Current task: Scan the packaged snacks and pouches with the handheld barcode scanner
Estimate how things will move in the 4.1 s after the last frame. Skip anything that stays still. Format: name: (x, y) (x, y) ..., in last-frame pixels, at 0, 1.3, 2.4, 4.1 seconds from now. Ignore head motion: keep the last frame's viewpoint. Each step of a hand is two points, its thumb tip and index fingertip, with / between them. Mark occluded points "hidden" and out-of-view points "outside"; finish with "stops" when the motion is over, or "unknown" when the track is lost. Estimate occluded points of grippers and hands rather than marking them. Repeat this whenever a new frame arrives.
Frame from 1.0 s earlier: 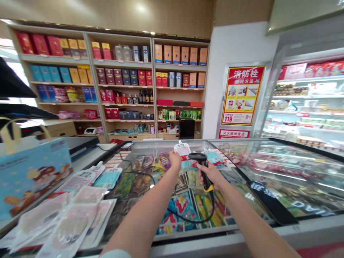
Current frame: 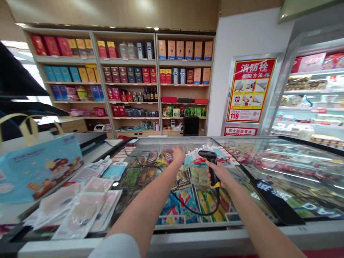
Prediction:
black and yellow barcode scanner: (211, 164) (161, 172) (160, 173) (231, 160)
light blue spouted pouch: (114, 171) (136, 169) (139, 155) (209, 146)
left hand: (182, 152)/(181, 147) (140, 171)/(133, 167) (134, 155)/(136, 155) (204, 145)/(204, 144)
right hand: (204, 162)/(209, 167) (155, 172)/(158, 177) (151, 175)/(157, 177) (222, 157)/(227, 162)

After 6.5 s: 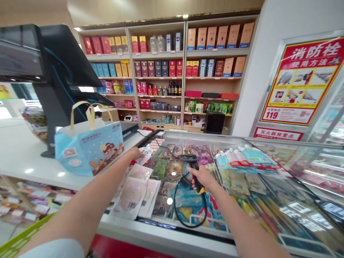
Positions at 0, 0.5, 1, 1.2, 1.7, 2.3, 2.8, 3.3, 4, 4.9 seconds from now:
black and yellow barcode scanner: (193, 168) (192, 168) (191, 167) (192, 166) (193, 167) (195, 165) (201, 160) (201, 161) (194, 166) (260, 165)
white and red spouted pouch: hidden hidden (170, 155) (170, 146) (169, 148) (180, 156) (186, 151) (172, 145) (167, 144) (238, 144)
right hand: (186, 169)/(190, 172) (184, 169)/(189, 172) (183, 170)/(188, 171) (184, 168)/(188, 171) (185, 168)/(189, 170) (186, 166)/(191, 168) (194, 158)/(195, 158) (194, 160)/(195, 166) (187, 168)/(192, 174) (248, 160)/(250, 167)

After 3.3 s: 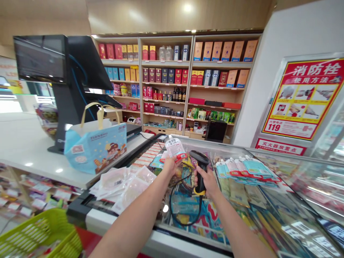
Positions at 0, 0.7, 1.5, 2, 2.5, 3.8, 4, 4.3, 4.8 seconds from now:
black and yellow barcode scanner: (202, 167) (195, 172) (261, 176) (288, 184) (279, 183) (195, 170) stops
white and red spouted pouch: (175, 149) (170, 148) (239, 153) (260, 163) (254, 165) (240, 165) stops
white, red and blue spouted pouches: (160, 160) (160, 160) (160, 160) (160, 160) (160, 160) (164, 150) (164, 149) (173, 148) (172, 148)
left hand: (178, 156)/(175, 150) (173, 155)/(171, 150) (233, 154)/(230, 153) (253, 165)/(251, 159) (255, 177)/(253, 167) unknown
right hand: (195, 166)/(196, 172) (188, 173)/(192, 180) (248, 170)/(251, 177) (274, 177)/(276, 187) (267, 177)/(269, 187) (187, 167)/(190, 176) (187, 168)/(190, 175) (186, 169)/(189, 172) (185, 170)/(189, 178)

